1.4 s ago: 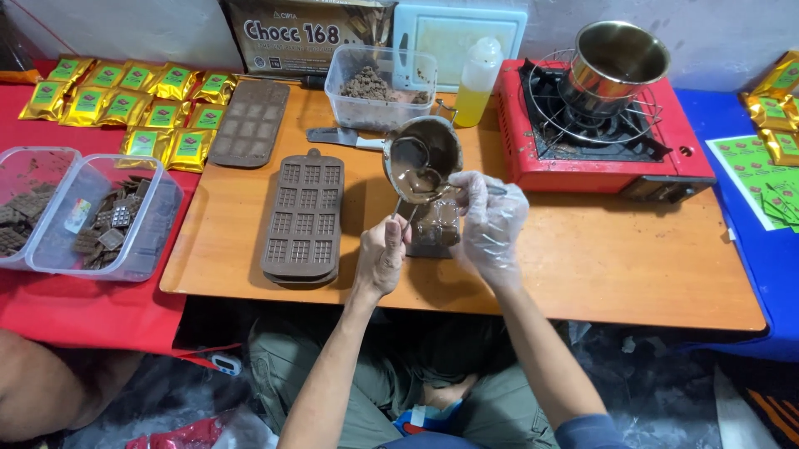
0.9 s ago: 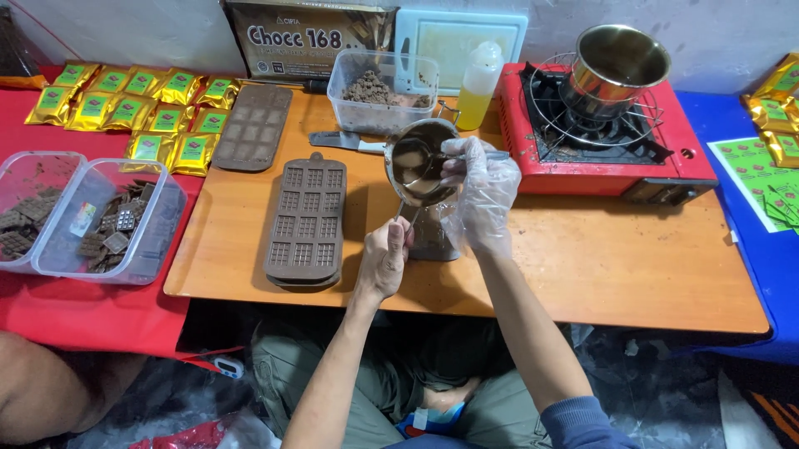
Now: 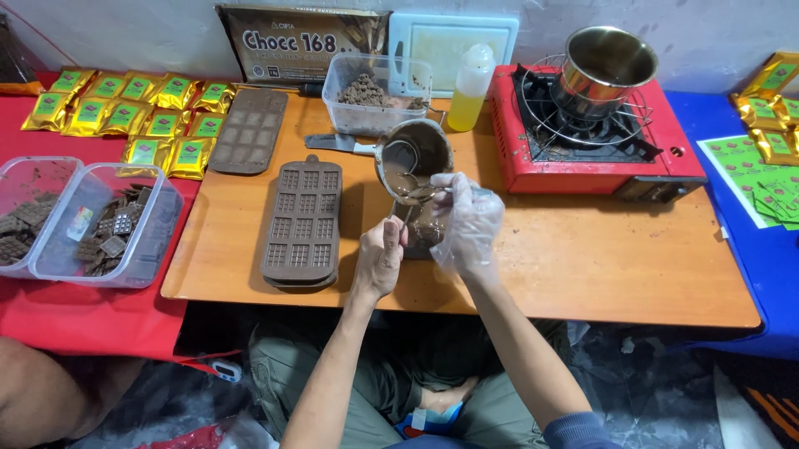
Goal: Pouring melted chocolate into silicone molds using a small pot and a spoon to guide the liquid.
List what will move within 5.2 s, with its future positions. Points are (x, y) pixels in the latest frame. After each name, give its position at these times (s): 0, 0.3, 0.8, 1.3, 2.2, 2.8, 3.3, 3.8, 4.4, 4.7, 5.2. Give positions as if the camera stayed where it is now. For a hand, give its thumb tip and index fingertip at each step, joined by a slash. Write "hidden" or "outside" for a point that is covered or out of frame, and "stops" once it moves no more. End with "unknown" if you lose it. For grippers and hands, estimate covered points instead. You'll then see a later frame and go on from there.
small steel melting pot with wire handle: (415, 160) (420, 161) (417, 161) (418, 160) (406, 154) (403, 155) (402, 155) (410, 157) (464, 136) (518, 81) (636, 25)
metal spoon: (443, 190) (447, 160) (461, 168) (443, 162) (439, 171) (443, 169) (441, 170) (452, 175) (519, 151) (576, 104) (698, 32)
left hand: (390, 219)/(404, 248) (393, 219)/(406, 248) (387, 220)/(404, 248) (387, 219)/(405, 248) (371, 209)/(401, 243) (371, 209)/(400, 241) (373, 208)/(402, 239) (378, 205)/(410, 235) (430, 175)/(453, 230) (468, 146)/(493, 191) (389, 261)/(393, 270)
right hand: (456, 174)/(435, 179) (448, 142)/(441, 147) (471, 156)/(456, 161) (453, 147)/(439, 150) (437, 180)/(433, 175) (447, 176)/(440, 174) (456, 158)/(459, 150) (451, 171)/(461, 149) (436, 178)/(432, 199) (480, 128)/(477, 134) (600, 44)/(597, 42)

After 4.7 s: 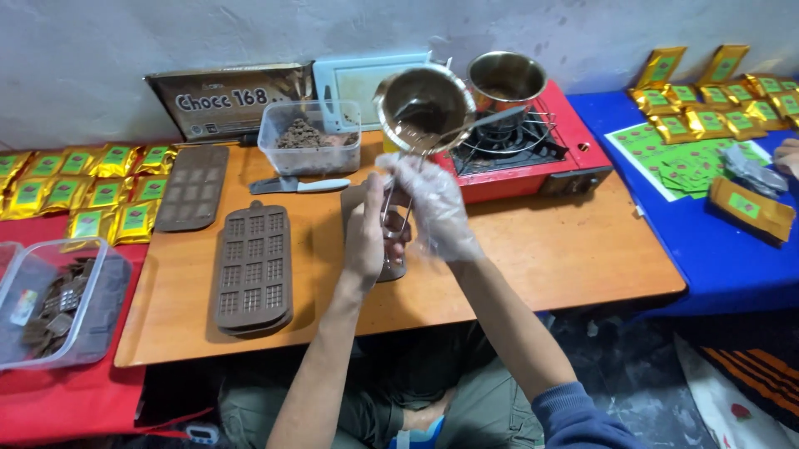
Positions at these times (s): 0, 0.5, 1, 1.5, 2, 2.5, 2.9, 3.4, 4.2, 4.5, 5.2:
small steel melting pot with wire handle: (424, 110) (518, 49) (514, 77) (499, 77) stops
metal spoon: (474, 123) (566, 49) (555, 85) (539, 84) stops
brown silicone mold filled with chocolate: (372, 229) (372, 229) (372, 229) (372, 229) (372, 229) (372, 229) (367, 233) (367, 235) (363, 257) (356, 274) (357, 283)
left hand: (376, 175)/(414, 210) (333, 290)/(342, 299) (334, 291)/(337, 304) (351, 297)/(335, 298) (356, 297)/(339, 285) (370, 285)/(364, 279) (371, 283)/(369, 286) (368, 285)/(364, 290) (361, 310)/(356, 314) (352, 339)/(341, 333) (351, 345)/(351, 345)
right hand: (391, 157)/(391, 163) (484, 71)/(479, 70) (493, 83)/(490, 109) (478, 106)/(456, 118) (476, 109)/(459, 116) (396, 180)/(398, 187) (362, 175)/(355, 171) (364, 178)/(355, 174) (355, 203)/(352, 193) (353, 214)/(351, 218) (352, 222)/(349, 225)

